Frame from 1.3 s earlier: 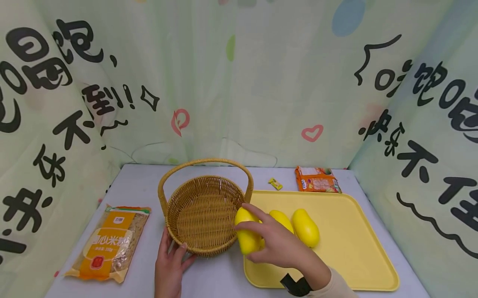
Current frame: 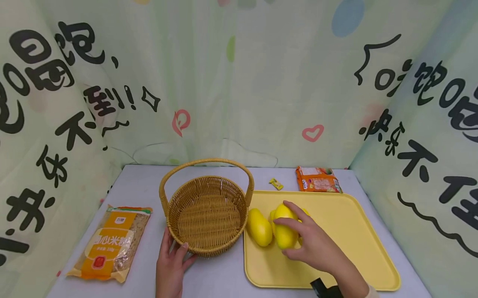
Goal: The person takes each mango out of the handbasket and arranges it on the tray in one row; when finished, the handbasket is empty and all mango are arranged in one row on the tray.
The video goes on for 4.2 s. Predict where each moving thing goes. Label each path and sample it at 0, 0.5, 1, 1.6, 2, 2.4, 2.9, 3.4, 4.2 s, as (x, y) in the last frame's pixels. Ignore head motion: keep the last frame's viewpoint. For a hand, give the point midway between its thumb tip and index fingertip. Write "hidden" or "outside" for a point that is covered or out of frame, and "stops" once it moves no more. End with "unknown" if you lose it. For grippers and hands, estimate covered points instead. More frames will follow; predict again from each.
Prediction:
yellow mango: (285, 226) (304, 223) (322, 221) (336, 222) (336, 226) (332, 228) (329, 231) stops
right hand: (284, 234) (302, 230) (318, 227) (332, 229) (331, 230) (329, 228) (328, 231) (327, 232) (329, 227)

